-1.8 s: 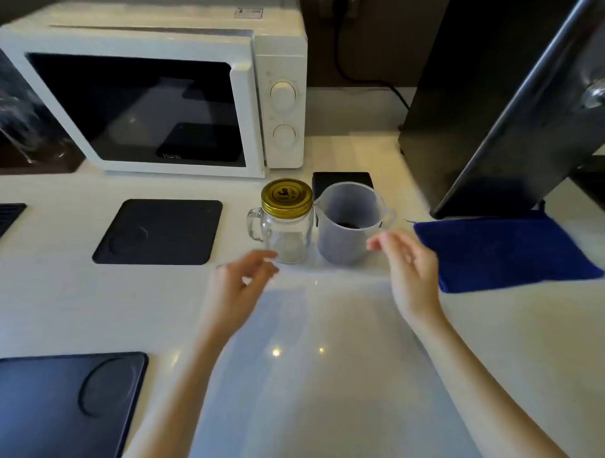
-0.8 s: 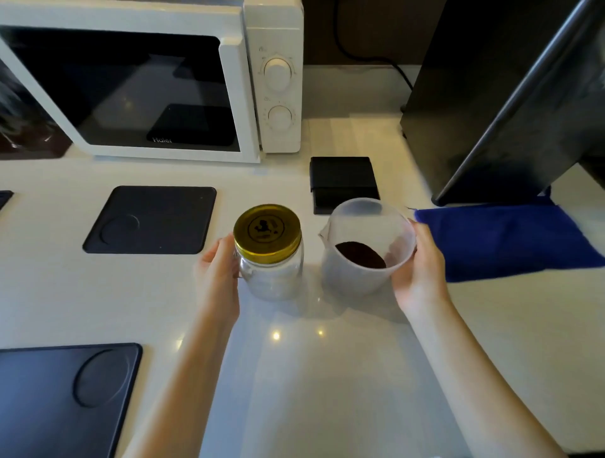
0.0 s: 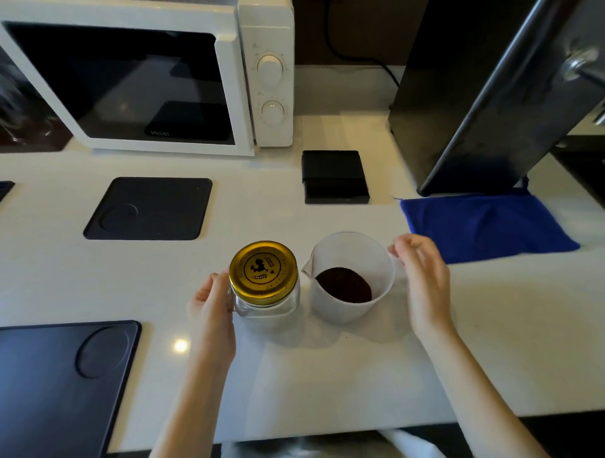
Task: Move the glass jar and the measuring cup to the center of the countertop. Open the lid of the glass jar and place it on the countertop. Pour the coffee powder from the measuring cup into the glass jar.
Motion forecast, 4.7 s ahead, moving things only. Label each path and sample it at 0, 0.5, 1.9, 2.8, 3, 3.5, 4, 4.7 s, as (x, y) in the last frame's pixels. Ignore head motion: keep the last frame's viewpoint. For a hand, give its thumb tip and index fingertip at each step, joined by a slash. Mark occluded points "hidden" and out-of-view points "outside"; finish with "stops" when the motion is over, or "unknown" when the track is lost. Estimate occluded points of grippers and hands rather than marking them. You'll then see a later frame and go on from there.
glass jar with handle: (266, 297) (267, 298) (268, 292) (268, 292) (269, 291) (282, 276) (292, 269) (304, 260)
gold metal jar lid: (263, 272) (262, 272) (317, 237) (317, 237) (317, 237) (317, 237) hidden hidden
translucent plastic measuring cup: (350, 277) (347, 264) (347, 264) (347, 293) (348, 283) (365, 255) (342, 201) (322, 187)
left hand: (238, 270)/(239, 293) (226, 281)/(242, 268) (229, 292)/(250, 286) (230, 273)/(237, 296) (231, 273)/(236, 297) (245, 257)/(244, 294) (267, 232)/(265, 276) (283, 219)/(260, 265)
right hand: (397, 242)/(395, 246) (253, 310)/(250, 227) (344, 220)/(337, 213) (358, 251)/(383, 268) (365, 242)/(386, 261) (389, 219)/(409, 241) (364, 152)/(376, 166) (320, 149)/(336, 153)

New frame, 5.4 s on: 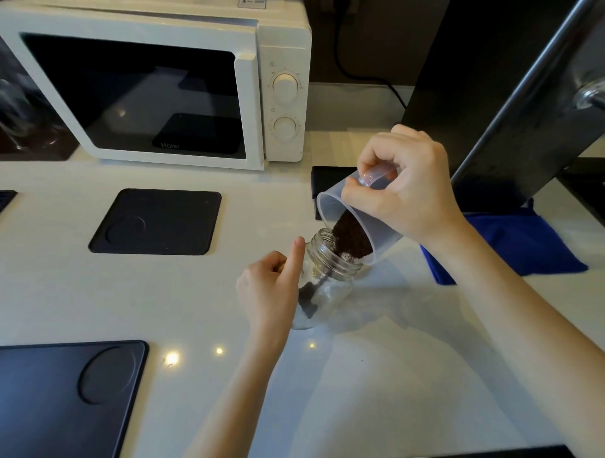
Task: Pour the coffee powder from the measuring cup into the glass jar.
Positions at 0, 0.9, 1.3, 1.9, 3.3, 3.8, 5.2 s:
translucent plastic measuring cup: (363, 215) (361, 217) (361, 215) (362, 216) (358, 216) (358, 209) (370, 202)
right hand: (344, 171)/(358, 175) (340, 175)/(357, 178) (337, 175)/(355, 182) (338, 177)/(359, 183) (328, 181)/(349, 183) (326, 179)/(347, 183) (322, 189)/(345, 198)

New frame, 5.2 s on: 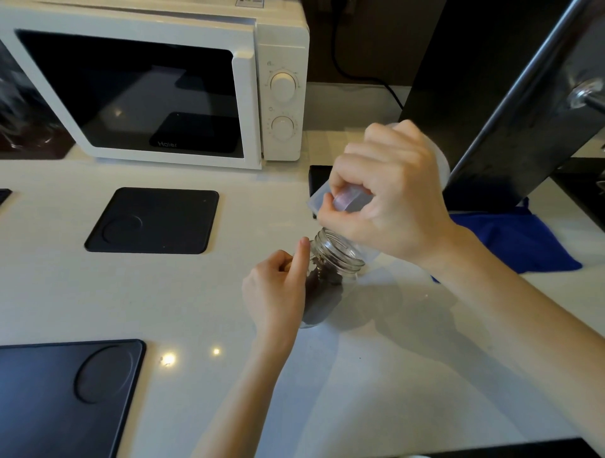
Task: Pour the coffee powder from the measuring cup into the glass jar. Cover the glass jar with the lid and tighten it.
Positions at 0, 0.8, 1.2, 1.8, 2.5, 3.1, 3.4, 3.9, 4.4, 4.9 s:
glass jar with handle: (326, 280) (306, 283) (286, 292) (284, 294) (287, 292) (287, 290) (287, 296) (285, 304) stops
gold metal jar lid: hidden hidden (328, 255) (328, 255) (331, 234) (325, 233) (294, 248) (286, 272) (279, 272) (280, 273)
translucent plastic measuring cup: (369, 196) (387, 243) (374, 280) (370, 283) (368, 299) stops
left hand: (303, 238)/(285, 284) (265, 262)/(261, 295) (245, 283)/(241, 300) (236, 272)/(256, 276) (229, 296)/(259, 322) (291, 310)/(269, 268) (297, 312)/(269, 267) (297, 312)/(268, 266) stops
right hand: (320, 186)/(343, 195) (417, 216)/(413, 226) (402, 265)/(410, 276) (388, 249)/(386, 244) (331, 256)/(324, 218) (324, 274)/(294, 206) (309, 287)/(264, 223) (295, 307)/(255, 248) (257, 310)/(288, 246) (248, 304)/(298, 242)

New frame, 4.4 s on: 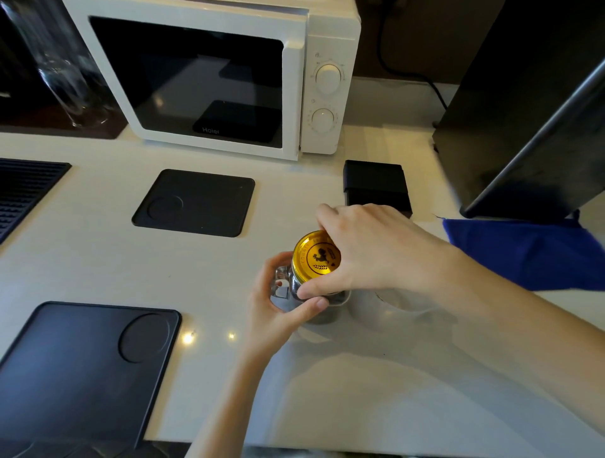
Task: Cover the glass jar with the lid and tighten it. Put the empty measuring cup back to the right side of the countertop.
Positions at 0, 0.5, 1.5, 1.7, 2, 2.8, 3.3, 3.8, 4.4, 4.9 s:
glass jar with handle: (319, 289) (319, 292) (319, 291) (319, 292) (320, 291) (321, 291) (319, 289) (322, 240) (325, 206) (324, 205)
gold metal jar lid: (320, 258) (321, 258) (325, 260) (323, 260) (326, 261) (324, 263) (325, 262) (327, 208) (329, 174) (328, 174)
left hand: (330, 303)/(304, 256) (334, 304)/(303, 255) (331, 298)/(303, 253) (331, 298)/(303, 254) (331, 299)/(303, 253) (330, 297)/(303, 253) (329, 299)/(302, 257) (332, 237)/(308, 208) (333, 202)/(310, 176) (311, 264)/(314, 266)
right hand: (294, 293)/(327, 235) (286, 286)/(337, 231) (317, 297)/(300, 229) (298, 293)/(326, 240) (327, 295)/(305, 227) (305, 276)/(312, 209) (311, 295)/(310, 229) (314, 231)/(319, 184) (319, 190)/(330, 141) (450, 227)/(440, 239)

